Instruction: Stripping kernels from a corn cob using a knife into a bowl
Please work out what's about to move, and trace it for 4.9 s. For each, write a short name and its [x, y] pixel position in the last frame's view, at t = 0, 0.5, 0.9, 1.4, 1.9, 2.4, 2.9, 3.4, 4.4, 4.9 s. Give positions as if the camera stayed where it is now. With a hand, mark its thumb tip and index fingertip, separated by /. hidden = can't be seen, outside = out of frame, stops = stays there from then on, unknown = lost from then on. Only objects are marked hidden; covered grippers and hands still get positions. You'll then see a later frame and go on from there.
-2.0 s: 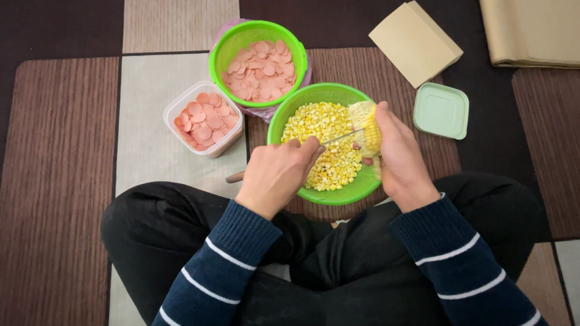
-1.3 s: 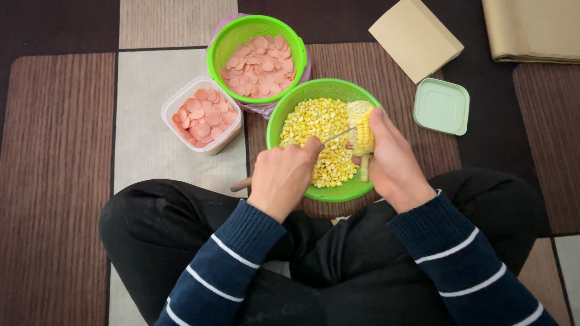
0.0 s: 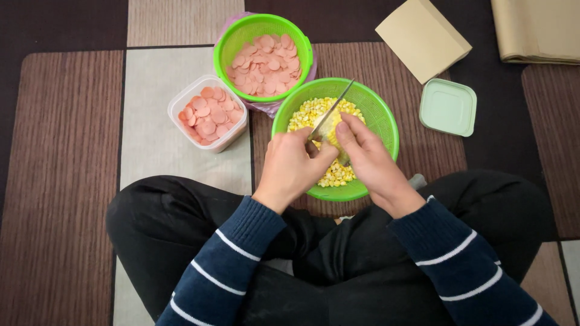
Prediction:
wooden-handled knife: [311, 138] [322, 142] [315, 142] [308, 151] [301, 149] [306, 154] [293, 149] [311, 136] [308, 140] [299, 146]
corn cob with stalk: [332, 132] [347, 136] [362, 130] [373, 122] [370, 124] [371, 125] [378, 119] [340, 133] [354, 130] [366, 122]
left hand: [329, 146]/[322, 147] [335, 143]/[335, 146] [331, 143]/[331, 131] [326, 149]/[329, 141] [311, 148]/[312, 151] [320, 149]/[318, 154] [317, 145]/[315, 142] [331, 143]/[327, 141] [333, 133]/[329, 126] [316, 146]/[313, 145]
right hand: [341, 122]/[334, 112] [354, 115]/[342, 115] [378, 108]/[357, 117] [389, 96]/[369, 108] [384, 98]/[363, 107] [391, 102]/[366, 111] [397, 100]/[377, 102] [339, 115]/[331, 107] [368, 106]/[347, 119] [384, 98]/[362, 103]

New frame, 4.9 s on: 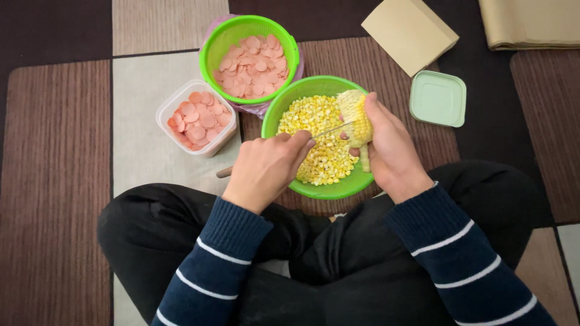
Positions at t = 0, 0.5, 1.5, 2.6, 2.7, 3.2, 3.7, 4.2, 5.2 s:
wooden-handled knife: [289, 147] [284, 148] [291, 135] [307, 132] [309, 134] [299, 147] [291, 147] [294, 152] [303, 134]
corn cob with stalk: [355, 119] [352, 120] [349, 117] [333, 130] [344, 125] [359, 117] [359, 118] [359, 116] [329, 126]
left hand: [306, 145]/[303, 144] [297, 145]/[295, 151] [311, 138]/[307, 133] [316, 136]/[319, 141] [320, 138]/[325, 132] [315, 149]/[320, 139] [307, 146]/[309, 142] [305, 149]/[307, 154] [323, 140]/[317, 137]
right hand: [371, 93]/[350, 99] [364, 98]/[351, 97] [363, 99]/[351, 97] [341, 112]/[328, 106] [358, 106]/[339, 109] [373, 90]/[353, 103] [375, 92]/[358, 104] [375, 97]/[352, 103] [335, 111]/[328, 103]

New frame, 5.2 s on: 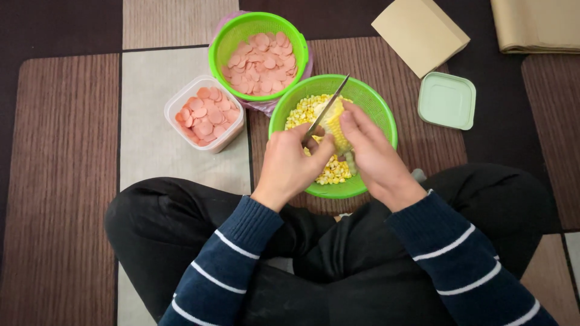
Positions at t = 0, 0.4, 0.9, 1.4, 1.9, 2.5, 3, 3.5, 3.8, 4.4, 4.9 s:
wooden-handled knife: [310, 133] [313, 136] [312, 142] [311, 195] [287, 226] [280, 210] [319, 214] [316, 210] [314, 206] stops
corn cob with stalk: [336, 126] [331, 129] [355, 122] [381, 173] [394, 187] [390, 177] [379, 166] [375, 164] [376, 162] [377, 160] [369, 155]
left hand: [330, 139]/[324, 137] [321, 141]/[319, 143] [335, 136]/[335, 126] [328, 194]/[327, 180] [308, 233]/[301, 232] [293, 221]/[296, 202] [334, 220]/[336, 207] [333, 212]/[328, 209] [324, 210]/[325, 206] [317, 206]/[324, 193] [321, 207]/[326, 200]
right hand: [343, 110]/[336, 102] [344, 118]/[335, 109] [373, 103]/[351, 109] [397, 157]/[370, 164] [415, 179]/[392, 178] [406, 161]/[382, 164] [392, 150]/[369, 154] [386, 144]/[361, 151] [389, 142]/[364, 151] [390, 140]/[363, 150] [384, 140]/[360, 147]

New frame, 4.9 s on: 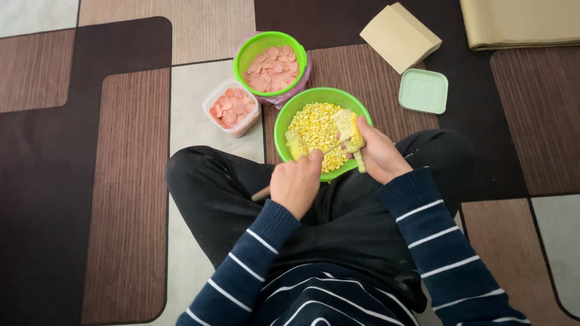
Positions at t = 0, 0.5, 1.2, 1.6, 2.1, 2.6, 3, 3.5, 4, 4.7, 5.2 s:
wooden-handled knife: [304, 167] [309, 171] [326, 136] [331, 136] [312, 141] [293, 156] [287, 156] [301, 165] [288, 158] [328, 137] [322, 134]
corn cob with stalk: [349, 130] [353, 128] [341, 132] [343, 131] [347, 127] [342, 129] [339, 131] [345, 127] [347, 123] [332, 131] [341, 128]
left hand: [309, 168]/[313, 163] [323, 171]/[321, 171] [341, 141]/[333, 143] [334, 140]/[331, 148] [326, 138]/[322, 128] [306, 156]/[302, 156] [296, 157]/[297, 159] [310, 165]/[311, 165] [307, 154]/[301, 153] [334, 144]/[325, 147] [331, 137]/[329, 144]
right hand: [358, 117]/[343, 125] [366, 116]/[347, 118] [351, 122]/[343, 114] [350, 121]/[344, 114] [355, 117]/[345, 119] [348, 116]/[336, 124] [345, 120]/[336, 122] [351, 115]/[338, 122] [355, 116]/[344, 115] [342, 127]/[335, 122] [347, 123]/[338, 118]

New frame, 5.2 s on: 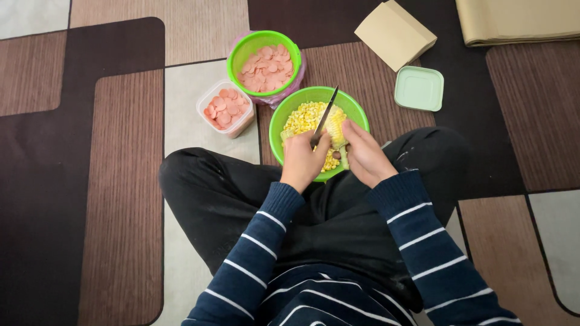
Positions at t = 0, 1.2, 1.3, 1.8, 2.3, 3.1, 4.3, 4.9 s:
wooden-handled knife: [317, 134] [317, 136] [319, 134] [319, 134] [322, 134] [291, 163] [297, 166] [315, 174]
corn cob with stalk: [336, 128] [335, 127] [337, 126] [339, 124] [336, 125] [342, 123] [350, 119] [357, 119]
left hand: [326, 136]/[324, 144] [324, 139]/[323, 144] [329, 136]/[326, 142] [335, 139]/[326, 135] [334, 142]/[327, 144] [306, 165]/[304, 162] [306, 164]/[310, 159] [321, 172]/[322, 167]
right hand: [342, 122]/[333, 118] [342, 122]/[333, 116] [345, 119]/[335, 112] [348, 118]/[338, 111] [344, 119]/[333, 110] [355, 114]/[336, 116] [363, 114]/[347, 113] [369, 117]/[354, 112]

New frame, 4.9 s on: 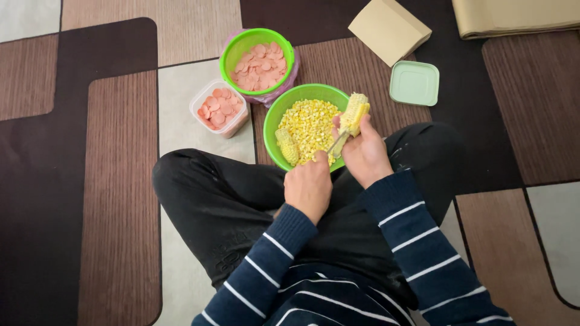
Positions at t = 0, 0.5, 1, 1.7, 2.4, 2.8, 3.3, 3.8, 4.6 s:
wooden-handled knife: [313, 172] [302, 174] [314, 132] [317, 137] [304, 133] [283, 155] [290, 158] stops
corn cob with stalk: [354, 115] [353, 116] [332, 120] [336, 118] [344, 121] [345, 120] [342, 123] [343, 124] [347, 121]
left hand: [319, 170]/[320, 165] [322, 162]/[314, 166] [332, 138]/[323, 141] [325, 137]/[327, 132] [318, 133]/[316, 124] [300, 148]/[300, 146] [305, 156]/[301, 150] [302, 157]/[298, 156] [307, 154]/[306, 153]
right hand: [366, 113]/[351, 109] [365, 113]/[352, 108] [341, 119]/[331, 108] [345, 117]/[337, 105] [357, 114]/[338, 113] [346, 118]/[341, 109] [336, 126]/[334, 109] [334, 127]/[333, 110] [341, 122]/[342, 104]

